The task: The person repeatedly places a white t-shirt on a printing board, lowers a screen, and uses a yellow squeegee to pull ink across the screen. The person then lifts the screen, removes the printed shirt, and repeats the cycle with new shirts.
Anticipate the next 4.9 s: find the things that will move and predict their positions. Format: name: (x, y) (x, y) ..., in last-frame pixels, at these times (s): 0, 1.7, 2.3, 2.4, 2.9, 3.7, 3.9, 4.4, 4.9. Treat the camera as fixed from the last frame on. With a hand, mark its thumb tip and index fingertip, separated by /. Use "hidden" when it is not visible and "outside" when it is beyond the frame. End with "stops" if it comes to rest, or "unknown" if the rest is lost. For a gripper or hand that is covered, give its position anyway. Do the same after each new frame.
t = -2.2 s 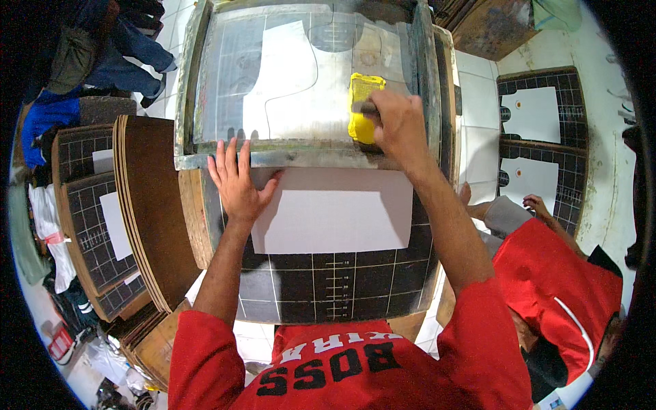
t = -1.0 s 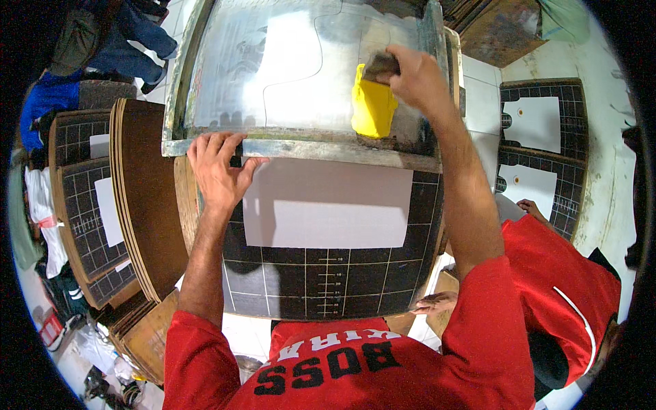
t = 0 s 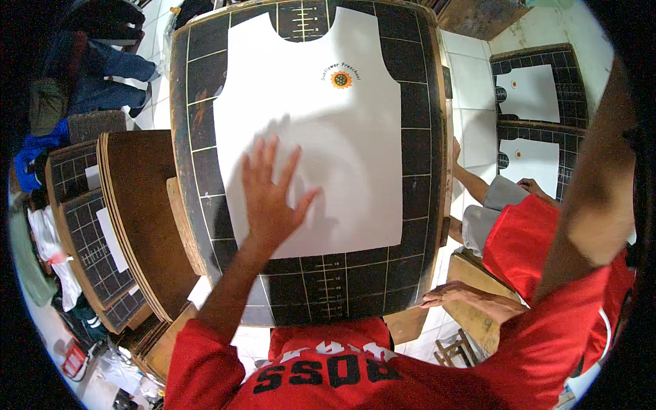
metal-framed printing screen: hidden outside outside outside outside outside outside outside (276, 70)
small squeegee with yellow ink: hidden hidden hidden hidden hidden hidden hidden outside (348, 119)
black grid board with white shirt: hidden (116, 231) (103, 305) (154, 264) (211, 221) (302, 197) (300, 204) (305, 208) (305, 208)
left hand: (315, 184)/(292, 140) (134, 241)/(129, 238) (174, 334)/(165, 335) (244, 333)/(229, 329) (191, 309)/(206, 310) (234, 282)/(218, 277) (233, 280)/(212, 275) (209, 243)/(186, 216) (205, 161)/(191, 161)

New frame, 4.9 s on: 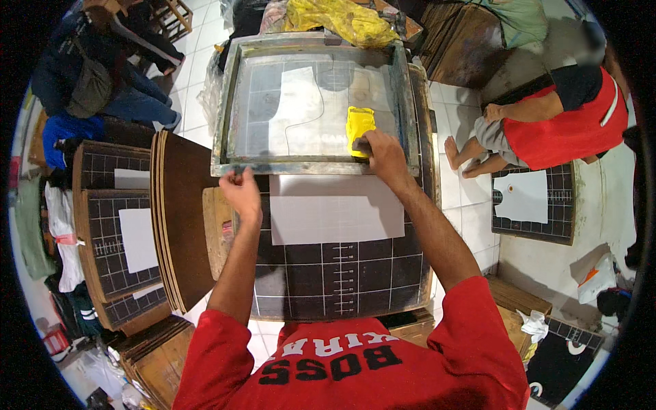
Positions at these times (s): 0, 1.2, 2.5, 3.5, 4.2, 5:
metal-framed printing screen: (316, 108) (315, 107) (316, 105) outside outside outside
small squeegee with yellow ink: (364, 145) (365, 124) (367, 118) outside outside outside
black grid board with blue and red paint spots and white shirt: hidden hidden hidden (164, 219) (136, 223) (241, 212)
right hand: (365, 148)/(367, 139) (374, 129)/(370, 118) (371, 126)/(369, 112) outside outside outside

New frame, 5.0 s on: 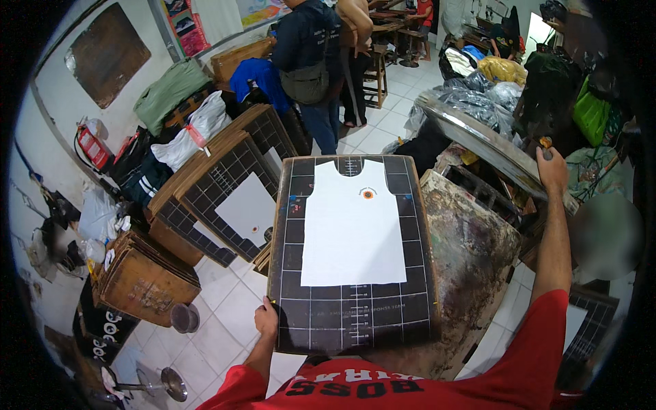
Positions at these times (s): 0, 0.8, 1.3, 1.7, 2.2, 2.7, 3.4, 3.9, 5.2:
metal-framed printing screen: (480, 146) (488, 153) (482, 150) (481, 147) (469, 200) (449, 221) (449, 221) (449, 220) (472, 180)
small squeegee with yellow ink: (546, 149) (545, 163) (529, 186) (515, 205) (495, 227) (470, 248) (476, 233) (469, 253) (530, 189)
black grid board with blue and red paint spots and white shirt: (354, 251) (426, 282) (423, 280) (425, 282) (444, 268) stops
left hand: (266, 295)/(266, 306) (331, 296)/(318, 290) (331, 294)/(318, 286) (329, 294)/(315, 281) (380, 176)/(389, 184) (401, 249)/(398, 223) (396, 252)/(396, 225) (399, 246)/(397, 229) (374, 150)/(369, 128)
right hand: (538, 148)/(549, 148) (535, 153)/(544, 161) (538, 136)/(550, 143) (538, 133)/(549, 140) (488, 221)/(498, 226) (473, 253)/(474, 244) (478, 241)/(479, 235) (470, 265)/(472, 253) (517, 182)/(533, 182)

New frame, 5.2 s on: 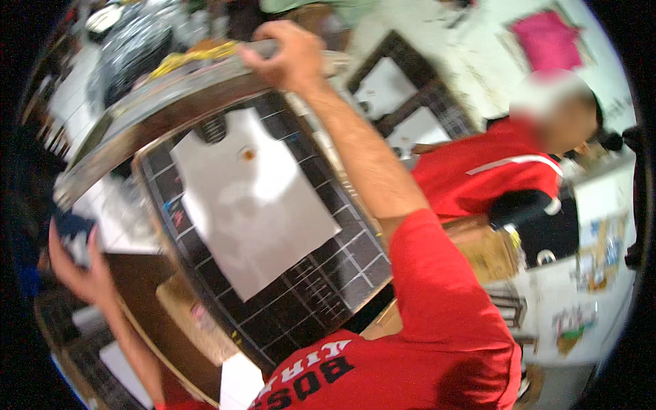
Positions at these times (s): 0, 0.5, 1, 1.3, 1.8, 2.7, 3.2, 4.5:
metal-framed printing screen: (184, 108) (184, 59) (195, 48) (181, 48) (187, 55) (166, 67) (180, 81) (207, 161)
small squeegee with yellow ink: (263, 47) outside outside outside outside (259, 9) (259, 18) (247, 139)
black grid board with orange streaks and white shirt: hidden hidden (112, 338) (186, 273) (224, 272) (264, 229) stops
left hand: (87, 236)/(61, 228) (133, 275)/(124, 272) (124, 370)/(117, 367) (272, 349)/(259, 349) (243, 374)/(255, 375) (252, 332)/(231, 343) (193, 291)/(173, 290) (212, 249)/(184, 233)
right hand: (238, 57)/(260, 36) (232, 8)/(253, 1) outside outside (254, 0)/outside outside (237, 28)/(256, 15) (257, 143)/(247, 135)

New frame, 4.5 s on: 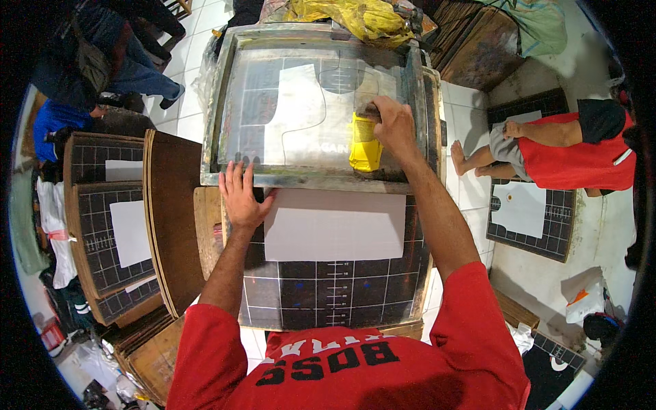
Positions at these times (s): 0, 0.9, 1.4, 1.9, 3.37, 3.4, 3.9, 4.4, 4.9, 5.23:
metal-framed printing screen: (315, 108) (312, 104) (312, 102) (307, 18) outside outside outside outside outside (394, 3)
small squeegee with yellow ink: (370, 111) (375, 117) (373, 175) (484, 13) outside outside outside outside hidden hidden
black grid board with dotted edge and white shirt: hidden hidden hidden hidden (224, 229) (230, 222) (232, 211) (332, 206) stops
left hand: (269, 192)/(251, 163) (269, 188)/(252, 170) (270, 186)/(248, 164) (142, 173)/(121, 167) (260, 319)/(236, 315) (247, 318)/(229, 318) (175, 309)/(183, 308) (252, 282)/(234, 274) stops
right hand: (379, 120)/(372, 106) (384, 123)/(381, 109) (376, 181)/(381, 169) outside outside outside outside outside outside outside

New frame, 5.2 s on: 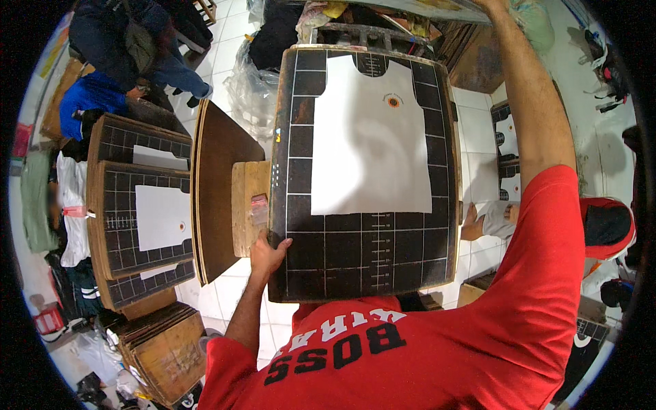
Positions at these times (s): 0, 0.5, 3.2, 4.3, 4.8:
metal-framed printing screen: (410, 7) outside outside (353, 86) (353, 86)
black grid board with dotted edge and white shirt: (367, 169) (368, 166) (382, 151) stops
left hand: (289, 241)/(268, 236) (288, 241)/(261, 228) (413, 154)/(405, 126) (326, 160)/(314, 128) (326, 159)/(315, 130)
right hand: outside outside outside (402, 106)/(399, 99) (406, 113)/(400, 98)

